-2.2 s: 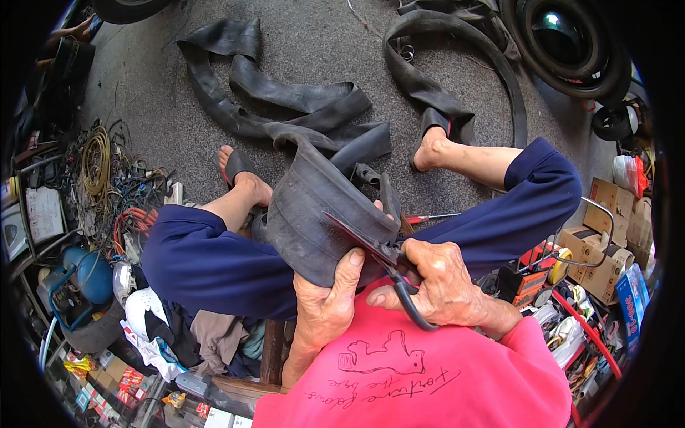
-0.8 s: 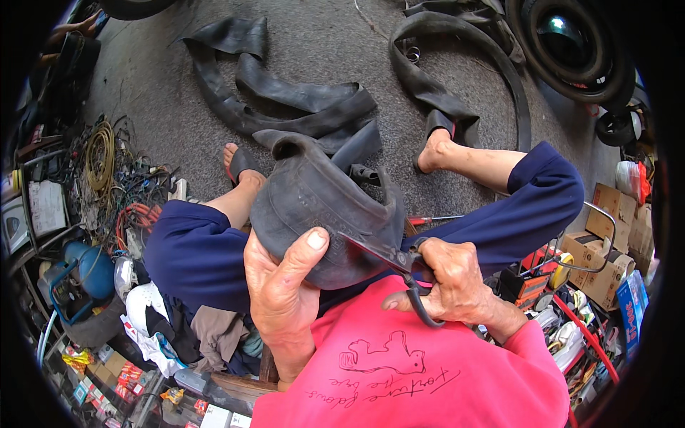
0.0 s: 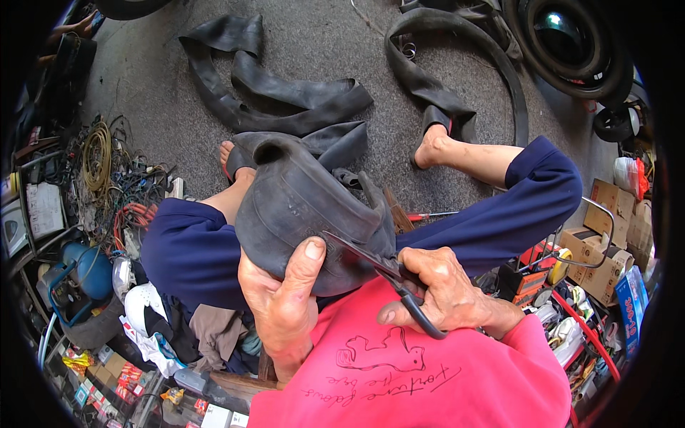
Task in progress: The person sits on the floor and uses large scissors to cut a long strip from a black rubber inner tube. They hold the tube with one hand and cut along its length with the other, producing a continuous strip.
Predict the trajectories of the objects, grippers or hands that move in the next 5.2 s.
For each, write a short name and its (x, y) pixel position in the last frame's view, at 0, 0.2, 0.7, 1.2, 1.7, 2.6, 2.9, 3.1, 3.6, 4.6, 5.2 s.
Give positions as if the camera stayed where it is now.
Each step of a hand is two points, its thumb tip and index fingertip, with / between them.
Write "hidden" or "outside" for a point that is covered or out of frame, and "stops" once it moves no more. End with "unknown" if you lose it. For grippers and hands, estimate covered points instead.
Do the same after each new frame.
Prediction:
black rubber inner tube: (308, 212) (308, 208) (319, 209) (328, 209) (341, 210) (347, 218) (370, 216) (402, 207) (418, 191) (356, 207) (279, 228)
large black-handled scissors: (392, 276) (393, 275) (394, 268) (394, 265) (404, 261) (437, 277) (443, 288) (474, 285) (572, 267) (414, 257) (391, 266)
left hand: (318, 246)/(286, 185) (320, 246)/(286, 189) (339, 248)/(308, 200) (349, 249)/(311, 199) (332, 253)/(325, 200) (269, 206)/(325, 150) (333, 161)/(304, 150) (358, 115)/(355, 93) (244, 68)/(266, 111) (288, 194)/(348, 175) (296, 270)/(258, 164)
right hand: (373, 326)/(410, 284) (375, 326)/(410, 287) (369, 313)/(417, 279) (371, 312)/(419, 279) (382, 306)/(428, 277) (413, 333)/(454, 289) (422, 340)/(462, 294) (452, 342)/(485, 292) (558, 269)/(543, 263) (397, 297)/(438, 268) (381, 314)/(428, 270)

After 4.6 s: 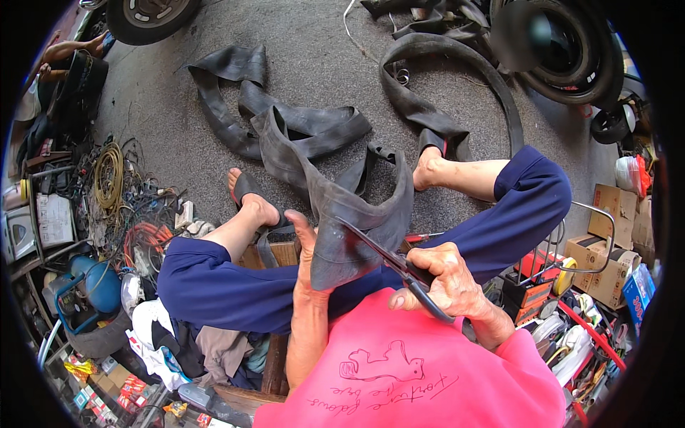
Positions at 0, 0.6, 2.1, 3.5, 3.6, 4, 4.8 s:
black rubber inner tube: (351, 227) (278, 240) (264, 241) (276, 238) (276, 237) (283, 238) (295, 241)
large black-handled scissors: (402, 270) (381, 278) (381, 283) (383, 286) (382, 285) (378, 277) (376, 278)
left hand: (290, 216)/(344, 199) (290, 273)/(262, 188) (297, 270)/(272, 216) (318, 271)/(264, 201) (318, 270)/(263, 200) (326, 269)/(271, 200) (344, 275)/(291, 209)
right hand: (386, 306)/(427, 280) (372, 323)/(416, 281) (376, 331)/(415, 288) (372, 327)/(416, 291) (372, 327)/(416, 289) (369, 323)/(412, 285) (361, 326)/(403, 284)

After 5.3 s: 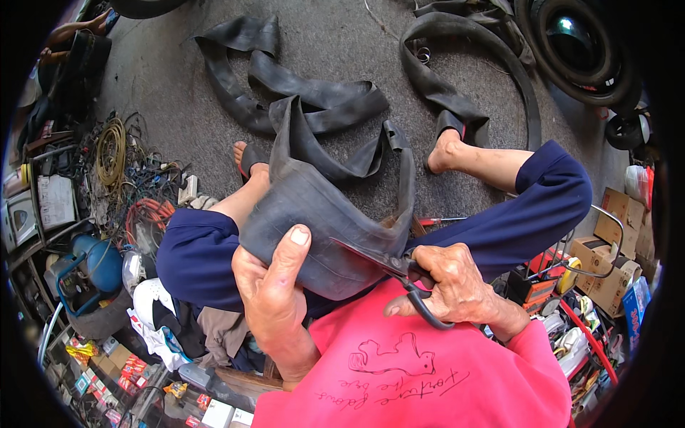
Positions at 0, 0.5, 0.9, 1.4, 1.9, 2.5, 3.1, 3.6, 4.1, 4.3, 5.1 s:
black rubber inner tube: (316, 225) (314, 227) (312, 220) (322, 222) (319, 218) (302, 224) (297, 221) (296, 223) (295, 222) (296, 221) (307, 226)
large black-handled scissors: (398, 269) (397, 270) (404, 268) (406, 266) (398, 259) (386, 255) (389, 266) stops
left hand: (299, 230)/(299, 191) (297, 233)/(301, 193) (305, 225)/(302, 187) (313, 225)/(311, 194) (311, 227)/(313, 185) (292, 245)/(285, 190) (294, 246)/(287, 191) (295, 249)/(286, 199) (304, 243)/(291, 193) (303, 252)/(287, 203) (315, 263)/(298, 215)
right hand: (385, 315)/(434, 279) (389, 324)/(426, 266) (396, 316)/(428, 276) (454, 273)/(417, 309) (390, 303)/(433, 258) (386, 304)/(420, 253) (380, 314)/(418, 274) (379, 323)/(421, 280) (380, 319)/(423, 282) (383, 319)/(423, 283) (378, 319)/(419, 278)

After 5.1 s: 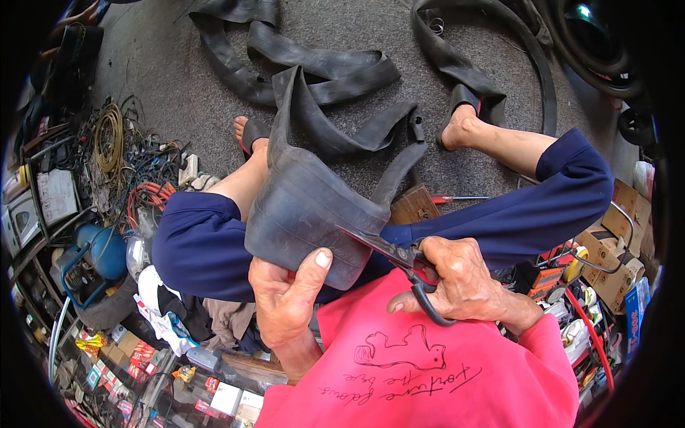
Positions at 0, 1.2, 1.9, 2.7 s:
left hand: (324, 258)/(303, 201) (319, 268)/(299, 226) (335, 261)/(323, 233) (342, 276)/(329, 224)

